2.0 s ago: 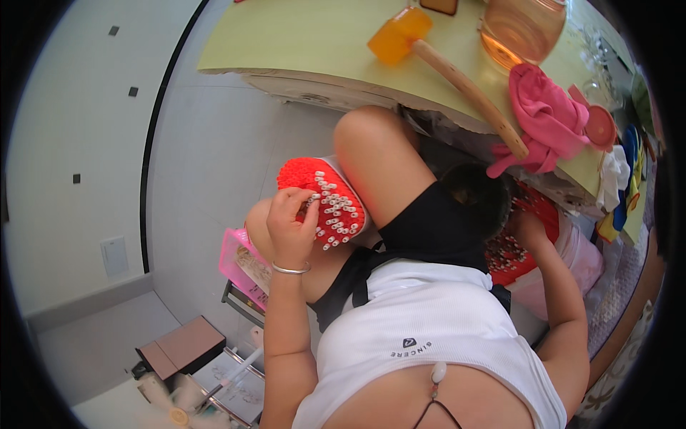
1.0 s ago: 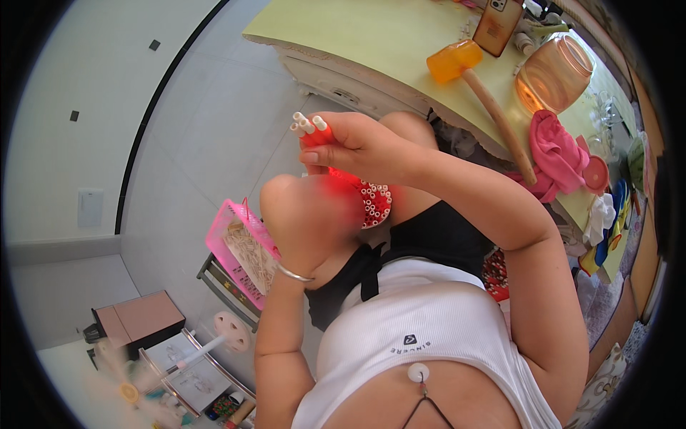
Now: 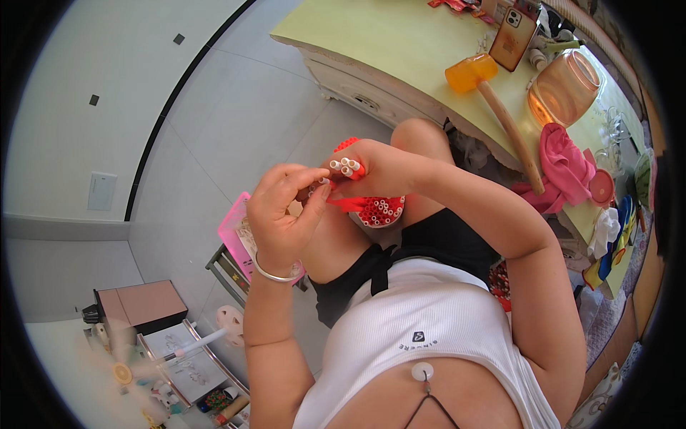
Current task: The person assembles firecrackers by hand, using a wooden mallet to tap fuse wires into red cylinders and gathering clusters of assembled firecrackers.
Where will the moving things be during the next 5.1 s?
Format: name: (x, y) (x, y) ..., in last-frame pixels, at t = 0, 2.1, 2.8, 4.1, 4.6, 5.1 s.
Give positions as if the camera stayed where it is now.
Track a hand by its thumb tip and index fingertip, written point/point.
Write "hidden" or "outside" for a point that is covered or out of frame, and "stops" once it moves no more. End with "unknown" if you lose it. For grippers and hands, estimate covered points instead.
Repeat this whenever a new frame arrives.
bunch of red white-tipped tubes: (346, 174) (321, 145) (645, 187) (502, 270) hidden hidden
left hand: (324, 187)/(323, 173) (359, 202)/(353, 182) (344, 208)/(348, 192) (337, 195)/(338, 185) (348, 193)/(349, 182) (372, 172)/(384, 165)
right hand: (332, 201)/(328, 188) (288, 179)/(279, 155) unknown

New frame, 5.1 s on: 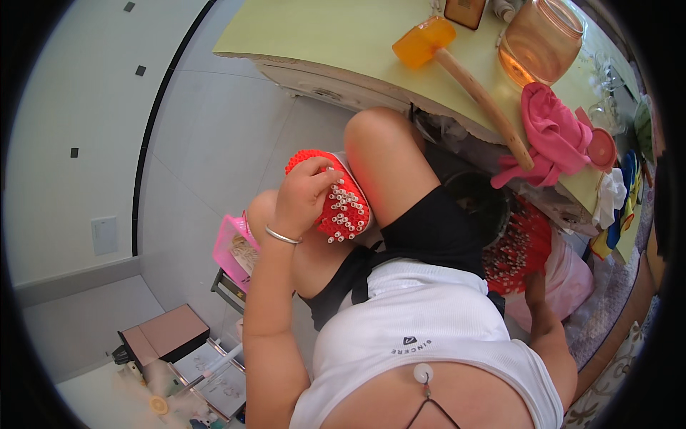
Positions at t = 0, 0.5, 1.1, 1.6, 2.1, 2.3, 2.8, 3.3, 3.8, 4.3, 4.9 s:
bunch of red white-tipped tubes: hidden hidden (308, 168) (294, 139) (307, 135) (313, 136) (302, 169) (231, 153) (639, 151) (610, 213) (493, 241)
left hand: (330, 182)/(340, 171) (331, 186)/(343, 182) (286, 160)/(293, 149) (335, 193)/(339, 181) (341, 193)/(355, 184) (320, 194)/(334, 185) (281, 192)/(272, 166) (308, 202)/(278, 155) (340, 204)/(340, 182) (330, 203)/(335, 186) (324, 204)/(324, 185)
right hand: (527, 278)/(526, 275) (520, 243)/(517, 239) (310, 184)/(298, 173) (274, 152)/(269, 155) (285, 144)/(281, 152) (295, 148)/(289, 154) (298, 189)/(285, 179) (200, 168)/(199, 159) unknown

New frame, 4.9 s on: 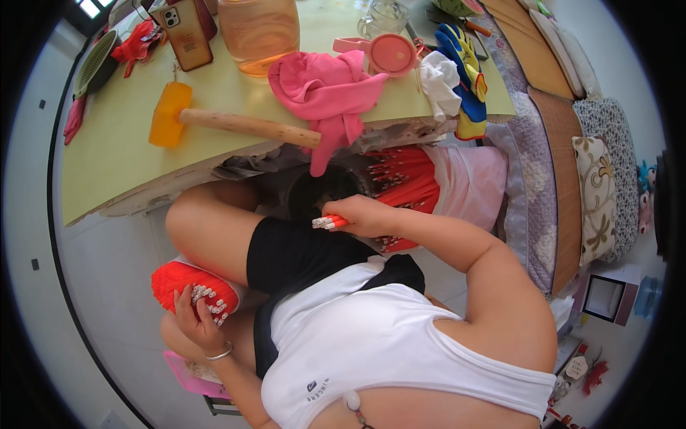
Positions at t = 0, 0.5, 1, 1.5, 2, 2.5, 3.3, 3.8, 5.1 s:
bunch of red white-tipped tubes: (354, 219) (374, 198) (408, 232) hidden hidden hidden hidden hidden hidden
bunch of red white-tipped tubes: hidden hidden hidden hidden hidden hidden (203, 304) (210, 301) (139, 296)
left hand: (197, 301)/(188, 287) (199, 304)/(188, 290) (198, 304)/(188, 290) (198, 314)/(188, 302) (185, 299)/(163, 287) (198, 302)/(180, 290) (201, 305)/(188, 289) (206, 308)/(193, 294) (184, 293)/(167, 270)
right hand: (333, 229)/(329, 218) (363, 203)/(357, 195) (404, 240)/(396, 237) (431, 172)/(437, 162) (401, 188)/(403, 182) (234, 275)/(221, 263) (213, 308)/(194, 294) (228, 301)/(201, 290) (132, 321)/(124, 312)

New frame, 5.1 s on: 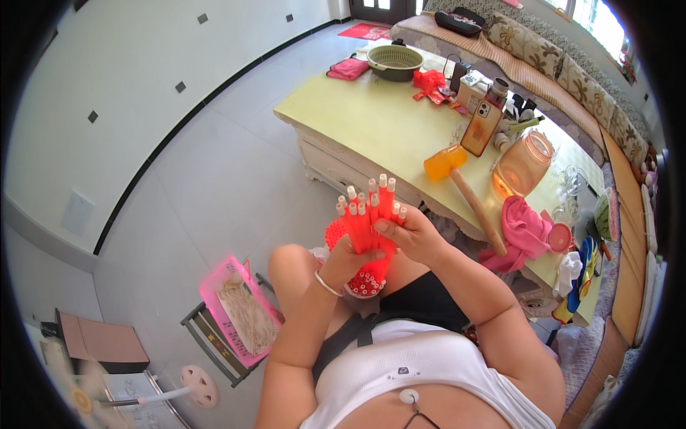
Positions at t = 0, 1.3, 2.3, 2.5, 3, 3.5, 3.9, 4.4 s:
bunch of red white-tipped tubes: (370, 220) (580, 225) (489, 290) (488, 297) (484, 315) (481, 327) (482, 321) hidden
left hand: (385, 252)/(388, 230) (380, 285)/(389, 262) (382, 282)/(387, 263) (382, 281)/(388, 263) (380, 282)/(386, 264) (378, 279)/(387, 262) (382, 278)/(390, 262) (376, 279)/(383, 264)
right hand: (377, 225)/(363, 215) (617, 147)/(601, 141) (477, 287)/(485, 273) (470, 293)/(480, 280) (470, 312)/(476, 304) (474, 324)/(479, 317) (474, 320)/(477, 312) (500, 333)/(502, 329)

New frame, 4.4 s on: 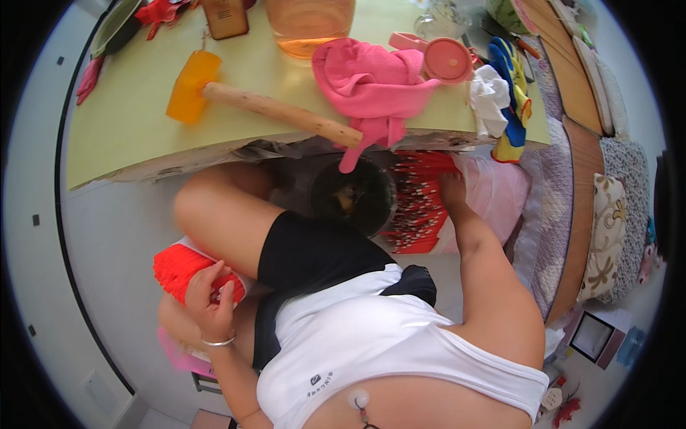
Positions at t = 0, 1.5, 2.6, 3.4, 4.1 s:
bunch of red white-tipped tubes: hidden (235, 297) (224, 303) (126, 372) (448, 113)
left hand: (230, 283)/(221, 264) (229, 295)/(224, 289) (220, 314)/(191, 286) (243, 292)/(208, 272) (234, 293)/(221, 275)
right hand: (444, 184)/(443, 177) (246, 294)/(234, 284) (234, 305)/(213, 292) (128, 368)/(119, 363) (403, 74)/(409, 59)

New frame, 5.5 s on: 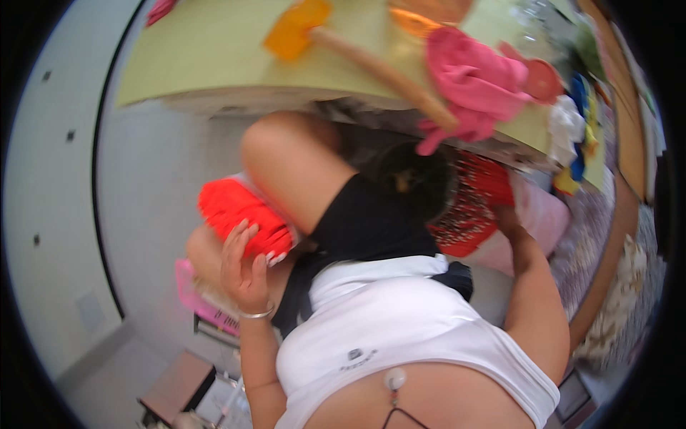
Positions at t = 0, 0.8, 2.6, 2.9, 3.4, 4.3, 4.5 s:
small bunch of red white-tipped tubes: hidden hidden (619, 159) (513, 154) (467, 199) hidden hidden
left hand: (262, 252)/(246, 228) (283, 257)/(279, 253) (256, 273)/(252, 261) (252, 269)/(251, 259) (251, 270)/(252, 262) (187, 220)/(200, 194) (192, 195)/(211, 171)
right hand: (490, 212)/(489, 206) (377, 211)/(368, 200) unknown

